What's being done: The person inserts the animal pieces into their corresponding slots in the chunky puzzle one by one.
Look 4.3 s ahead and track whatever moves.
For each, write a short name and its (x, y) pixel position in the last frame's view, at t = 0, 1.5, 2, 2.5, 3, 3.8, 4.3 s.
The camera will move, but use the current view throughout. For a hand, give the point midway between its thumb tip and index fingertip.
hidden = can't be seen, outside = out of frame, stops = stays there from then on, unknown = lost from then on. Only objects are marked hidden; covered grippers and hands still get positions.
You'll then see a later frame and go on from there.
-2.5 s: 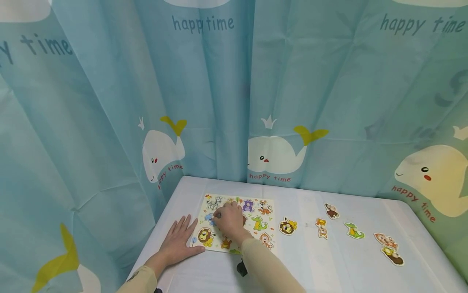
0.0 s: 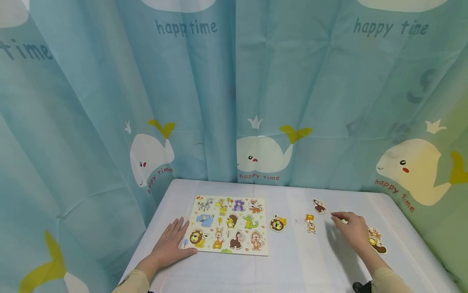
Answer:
brown and yellow hedgehog puzzle piece: (377, 246) (376, 245) (375, 245) (367, 244) (363, 244) stops
right hand: (334, 217) (380, 247) (379, 247) (372, 244) (364, 244) stops

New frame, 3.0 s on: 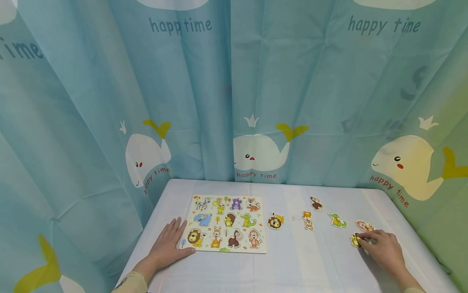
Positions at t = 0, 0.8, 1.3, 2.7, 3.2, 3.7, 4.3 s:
brown and yellow hedgehog puzzle piece: (359, 239) (358, 240) (358, 239) (307, 220) (281, 219) (266, 217) (250, 216)
right hand: (360, 240) (362, 241) (361, 240) (309, 223) (283, 220) (267, 219) (251, 219)

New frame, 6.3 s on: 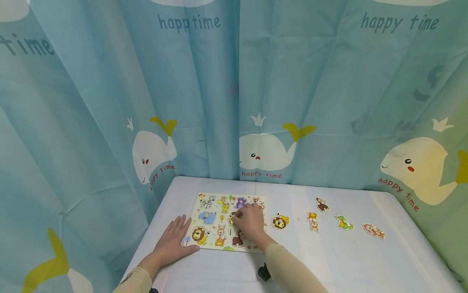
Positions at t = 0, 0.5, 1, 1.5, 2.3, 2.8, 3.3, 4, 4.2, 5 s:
right hand: (234, 220) (234, 220) (234, 220) (234, 220) (238, 213) (255, 204) (281, 205) (320, 211) (331, 214) (351, 220)

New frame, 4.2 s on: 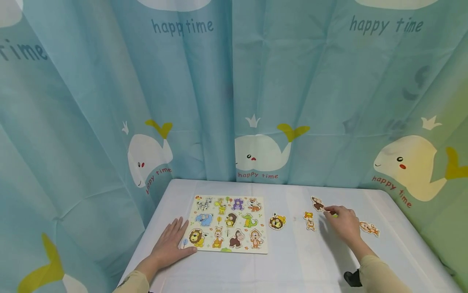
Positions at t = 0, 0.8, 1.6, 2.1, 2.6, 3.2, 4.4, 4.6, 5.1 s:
right hand: (326, 212) (346, 218) (345, 222) (345, 222) (344, 222) (345, 223) (345, 221) (344, 219) (335, 216)

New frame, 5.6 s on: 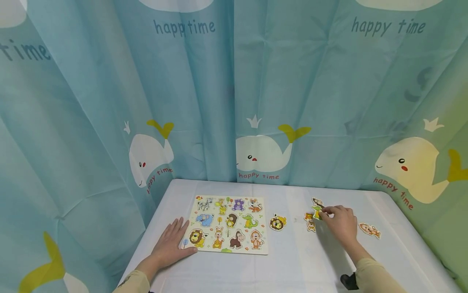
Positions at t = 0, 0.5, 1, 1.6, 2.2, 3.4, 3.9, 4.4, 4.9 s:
green crocodile puzzle piece: (318, 212) (307, 213) (298, 214) (287, 217) (276, 220) (253, 221) (250, 221) stops
right hand: (323, 215) (311, 215) (302, 216) (290, 219) (279, 221) (256, 222) (252, 222) stops

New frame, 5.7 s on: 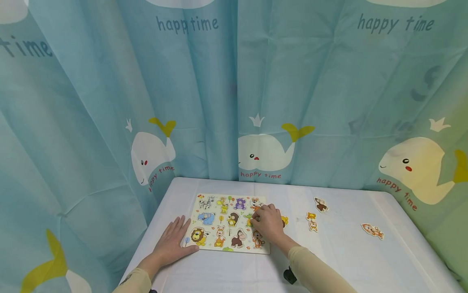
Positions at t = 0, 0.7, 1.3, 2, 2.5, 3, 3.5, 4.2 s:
right hand: (252, 222) (252, 222) (252, 222) (271, 209) (279, 214) (280, 221) stops

